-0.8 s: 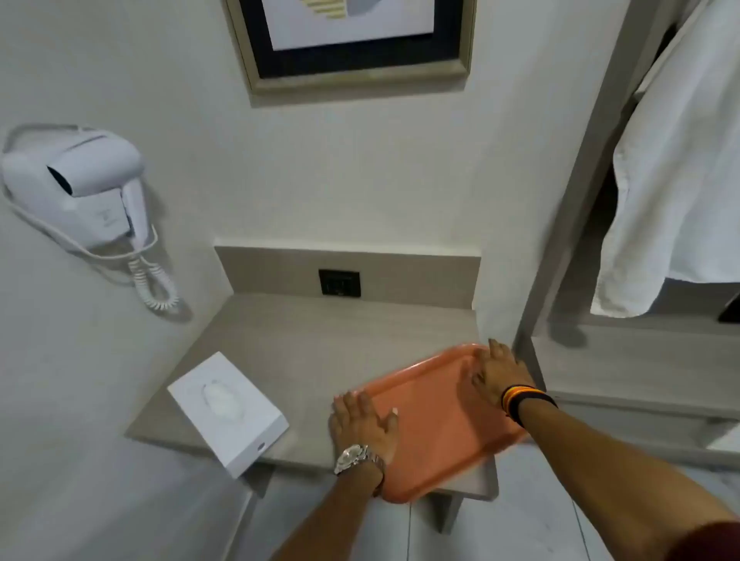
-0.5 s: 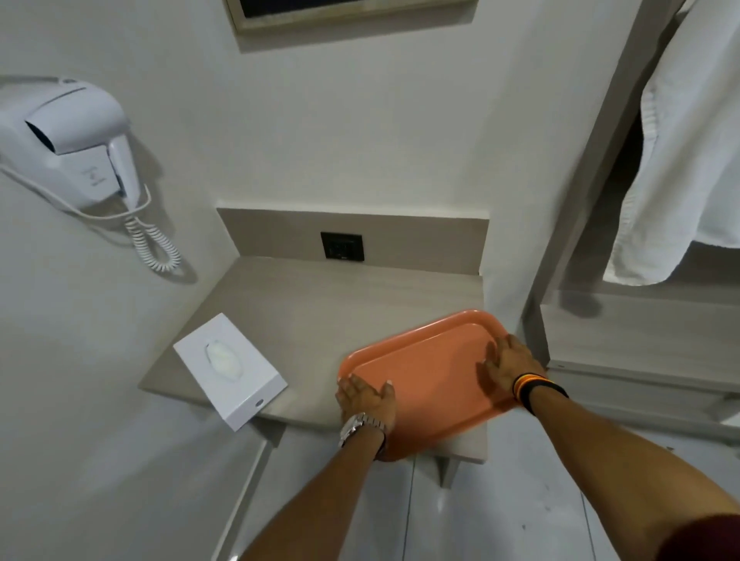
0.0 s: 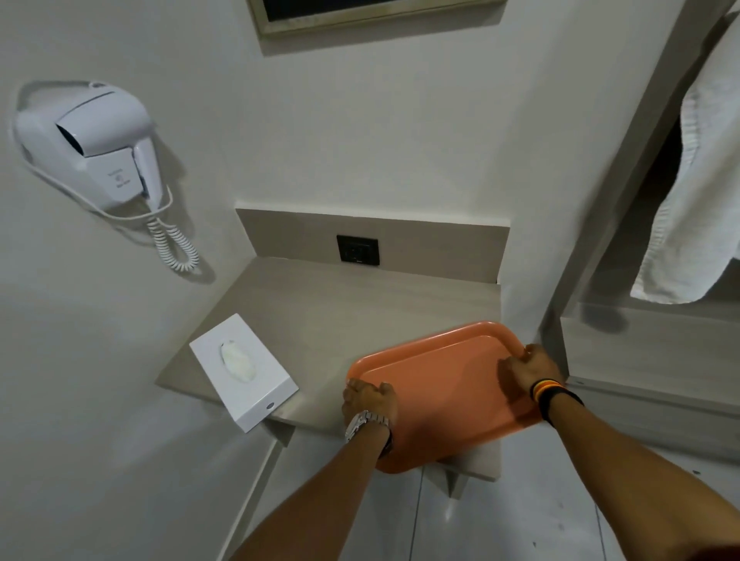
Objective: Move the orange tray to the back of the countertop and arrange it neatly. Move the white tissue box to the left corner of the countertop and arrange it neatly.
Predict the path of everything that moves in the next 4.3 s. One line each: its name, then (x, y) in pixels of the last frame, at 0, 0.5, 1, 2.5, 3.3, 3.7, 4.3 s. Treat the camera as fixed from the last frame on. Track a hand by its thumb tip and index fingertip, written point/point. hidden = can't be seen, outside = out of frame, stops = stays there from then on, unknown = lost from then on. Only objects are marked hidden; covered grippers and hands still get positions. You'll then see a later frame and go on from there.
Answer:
orange tray: (444, 396) (388, 324) (373, 311) (382, 302) stops
white tissue box: (242, 369) (242, 369) (242, 369) (242, 369) (246, 368) (241, 345) (247, 288)
left hand: (382, 383)/(347, 381) (331, 291)/(305, 288) (328, 282)/(314, 280) (338, 337)/(327, 311) (210, 371)/(214, 376) (210, 339)/(213, 342) (226, 282)/(231, 278)
right hand: (508, 360)/(521, 356) (454, 313)/(475, 313) (434, 310)/(450, 311) (369, 359)/(380, 333) (245, 366)/(259, 343) (243, 350)/(254, 338) (240, 293)/(260, 284)

